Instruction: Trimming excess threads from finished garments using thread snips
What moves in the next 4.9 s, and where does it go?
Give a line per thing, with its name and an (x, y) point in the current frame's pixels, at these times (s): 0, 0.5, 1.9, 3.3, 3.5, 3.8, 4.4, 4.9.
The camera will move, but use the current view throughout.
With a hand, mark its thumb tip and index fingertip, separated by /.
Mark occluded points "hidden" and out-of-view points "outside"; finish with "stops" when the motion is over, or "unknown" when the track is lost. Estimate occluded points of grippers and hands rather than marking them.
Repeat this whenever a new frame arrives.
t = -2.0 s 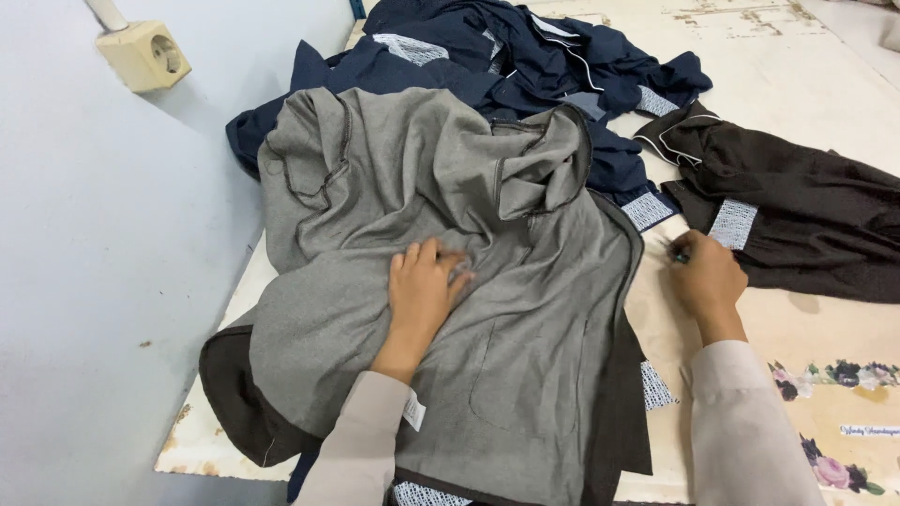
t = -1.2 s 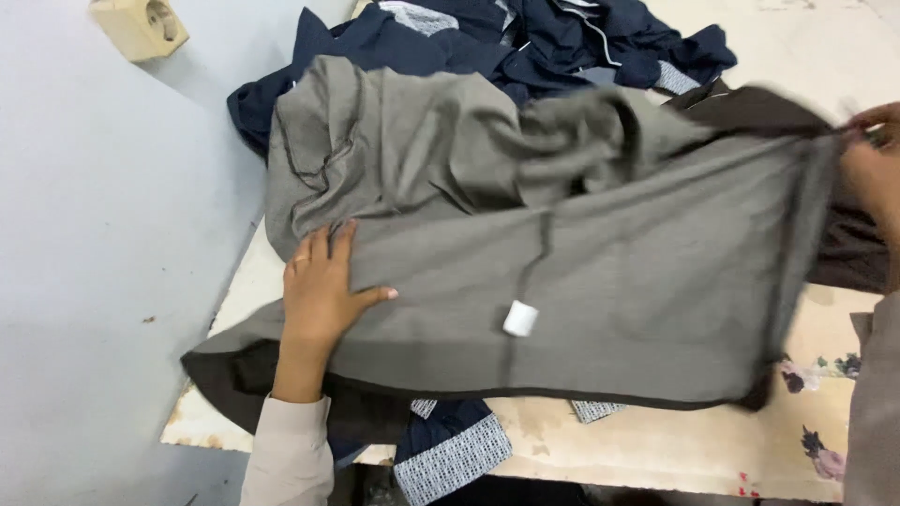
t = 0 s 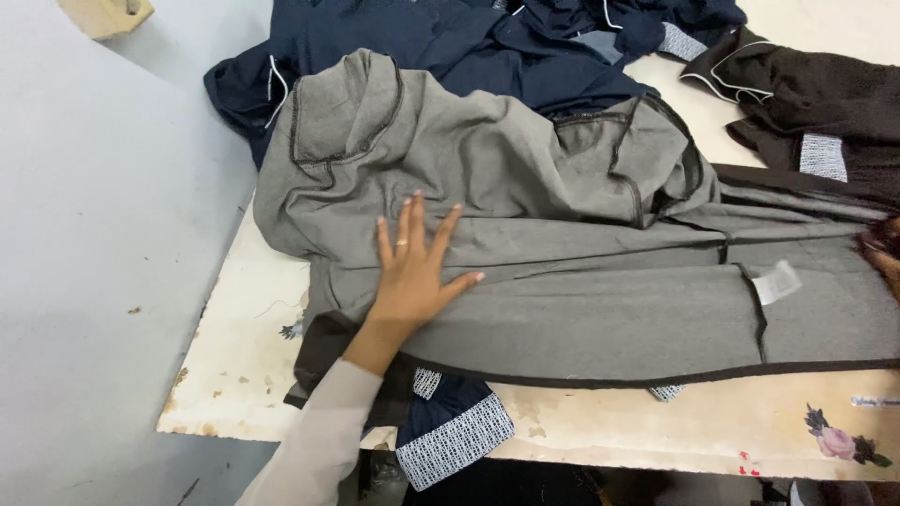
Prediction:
inside-out brown and grey shirt: (534, 246) (553, 248) (550, 238) (614, 243) (615, 248) (602, 259) (595, 270) (594, 284)
teal thread snips: (880, 245) outside (605, 363) outside outside (641, 388) (608, 431) (573, 505)
left hand: (483, 274)/(460, 203) (579, 375)/(592, 353) (578, 334)/(571, 333) (331, 252)/(330, 224) (441, 358)/(436, 323) (437, 355)/(468, 361) (543, 484)/(546, 428) (540, 427)/(534, 424)
right hand: (839, 241)/(856, 240) (878, 241)/outside (580, 362)/(615, 349) unknown

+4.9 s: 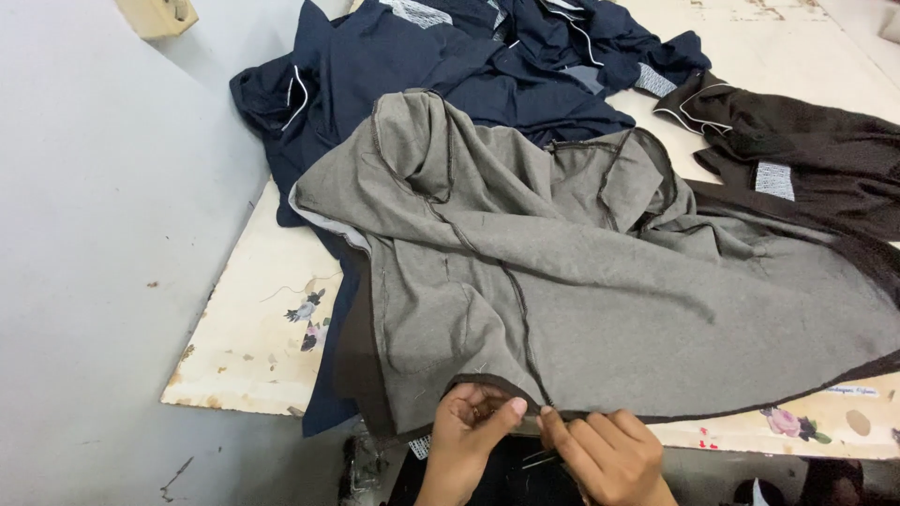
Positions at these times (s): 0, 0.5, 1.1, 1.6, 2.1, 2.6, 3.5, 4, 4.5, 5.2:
teal thread snips: (546, 454) (572, 409) (562, 415) (561, 411) (560, 418) (544, 422) (560, 422) (585, 434) (578, 420) (558, 427)
left hand: (520, 400)/(515, 400) (514, 401)/(505, 407) (523, 407)/(521, 417) (524, 405)/(522, 413) (509, 401)/(478, 432) (508, 419)/(499, 437) (491, 409)/(483, 424) (494, 408)/(485, 402) (490, 406)/(478, 385) (495, 409)/(485, 395)
right hand: (542, 423)/(548, 413) (545, 416)/(556, 405) (540, 418)/(543, 412) (526, 420)/(538, 409) (539, 427)/(545, 402) (525, 431)/(533, 413) (557, 418)/(542, 403) (537, 420)/(532, 402) (537, 407)/(530, 407) (527, 454)/(529, 412)

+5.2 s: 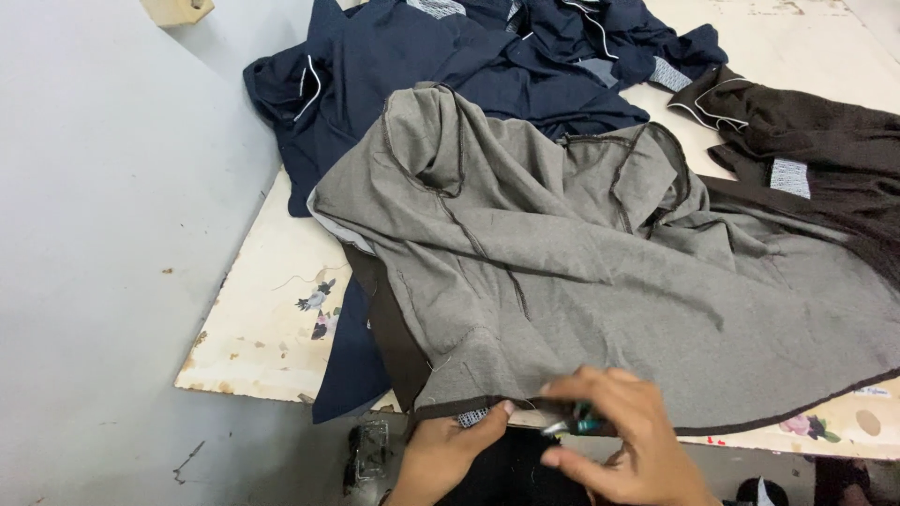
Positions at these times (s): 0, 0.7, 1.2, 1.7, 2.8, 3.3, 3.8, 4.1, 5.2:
inside-out brown and grey shirt: (579, 274) (580, 274) (581, 274) (585, 275) (585, 276) (583, 277) (586, 277) (589, 277) (607, 271)
teal thread snips: (574, 422) (560, 409) (578, 412) (589, 401) (599, 428) (575, 427) (570, 424) (572, 422) (631, 384)
left hand: (509, 402)/(498, 388) (514, 412)/(454, 450) (495, 399)/(444, 386) (514, 409)/(478, 385) (495, 421)/(492, 395) (502, 411)/(481, 399) (509, 429)/(470, 472) (515, 419)/(496, 467) (581, 359)/(577, 346)
right hand: (543, 447)/(545, 405) (537, 414)/(546, 409) (577, 419)/(546, 404) (547, 384)/(534, 384) (570, 421)/(553, 419) (540, 438)/(567, 410) (535, 436)/(565, 414) (540, 431)/(572, 419) (613, 381)/(610, 376)

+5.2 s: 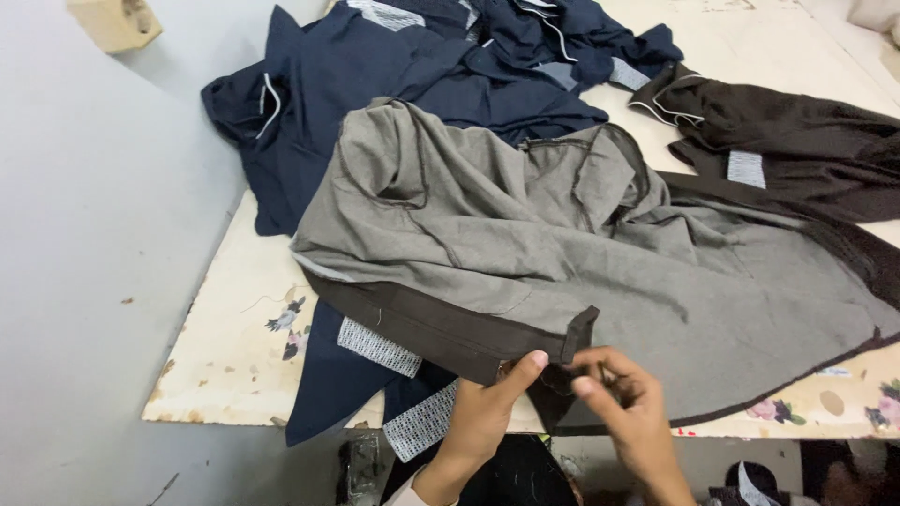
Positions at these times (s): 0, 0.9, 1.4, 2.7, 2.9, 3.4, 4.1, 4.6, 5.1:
inside-out brown and grey shirt: (562, 267) (569, 265) (569, 268) (551, 287) (519, 304) (529, 313) stops
teal thread snips: (593, 377) (593, 374) (589, 378) hidden hidden (589, 400) (476, 402) (457, 400) (457, 408)
left hand: (541, 356)/(537, 343) (553, 359)/(554, 363) (552, 361)/(547, 357) (394, 378)/(380, 352) (304, 407)/(271, 362) (435, 385)/(419, 348) (423, 374)/(420, 379) (418, 378)/(417, 382) (435, 411)/(416, 366)
right hand: (576, 375)/(574, 371) (595, 374)/(603, 361) (596, 379)/(600, 364) (566, 499)/(560, 478) outside/(492, 487) (610, 414)/(574, 397) (464, 415)/(476, 391) (454, 405)/(464, 400) (444, 409)/(451, 371)

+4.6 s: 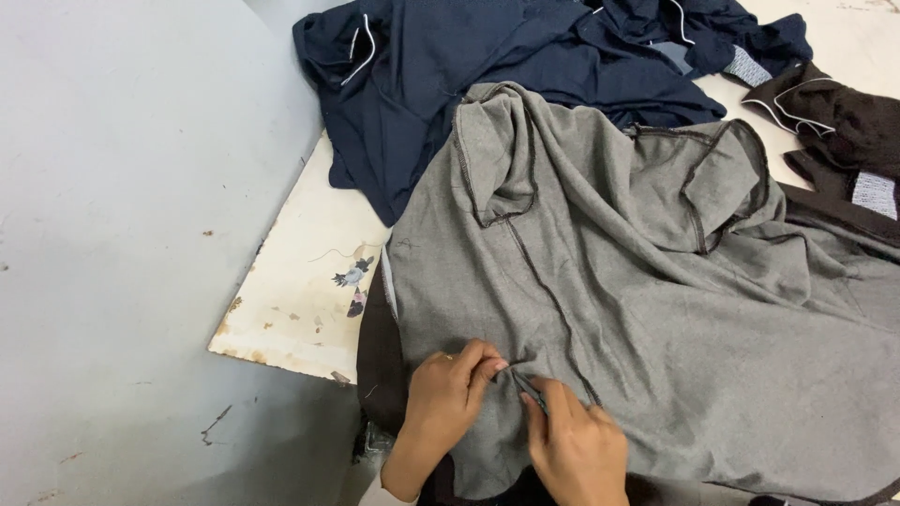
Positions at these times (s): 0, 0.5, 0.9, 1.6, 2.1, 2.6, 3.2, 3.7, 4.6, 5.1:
inside-out brown and grey shirt: (622, 309) (623, 311) (624, 312) (623, 312) (618, 303) (637, 306) (653, 317) (653, 317) (688, 328) (692, 328)
teal thread snips: (532, 391) (532, 400) (577, 403) (537, 387) (555, 391) (576, 432) (568, 437) outside (634, 478) outside
left hand: (499, 362)/(493, 365) (507, 397)/(493, 348) (514, 403)/(485, 341) (509, 400)/(486, 341) (389, 406)/(355, 405) (461, 431)/(440, 408) (507, 444)/(502, 420) (482, 424)/(470, 395) (541, 450)/(535, 444) (496, 401)/(493, 357)
right hand: (529, 396)/(539, 393) (518, 398)/(530, 360) (545, 396)/(558, 372) (517, 383)/(547, 384) (547, 399)/(540, 369) (549, 432)/(569, 402) (566, 439)/(571, 433) (678, 474)/(677, 479) (624, 469)/(589, 420) outside/(515, 478)

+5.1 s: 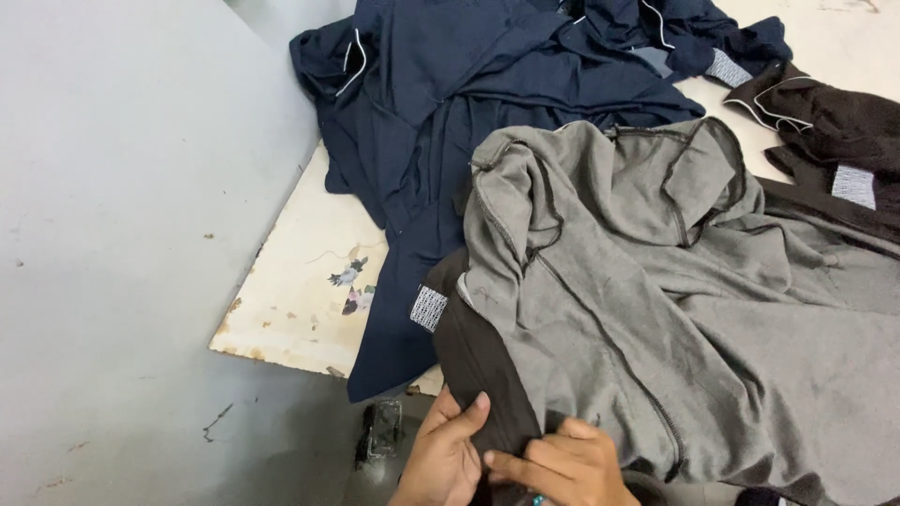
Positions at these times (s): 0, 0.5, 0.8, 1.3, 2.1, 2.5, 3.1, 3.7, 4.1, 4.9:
inside-out brown and grey shirt: (668, 316) (649, 315) (654, 336) (653, 346) (661, 326) (663, 329) (696, 352) (690, 301) (696, 300) (714, 294)
teal thread snips: (534, 498) (690, 340) (797, 465) (606, 368) (590, 364) (579, 395) (700, 287) (668, 243) (638, 273) (633, 276)
left hand: (480, 390)/(478, 349) (382, 348)/(404, 327) (373, 388)/(358, 367) (503, 349)/(501, 308) (309, 267)/(313, 260) (462, 309)/(430, 238) (589, 312)/(586, 288) (572, 237)/(570, 198) (580, 237)/(585, 216) (594, 256)/(583, 188)
right hand: (531, 491)/(495, 459) (690, 348)/(695, 311) (750, 446)/(766, 432) (583, 366)/(586, 362) (583, 376)/(585, 357) (588, 417)/(558, 386) (657, 294)/(660, 279) (631, 227)/(622, 229) (603, 257)/(595, 252) (612, 258)/(598, 252)

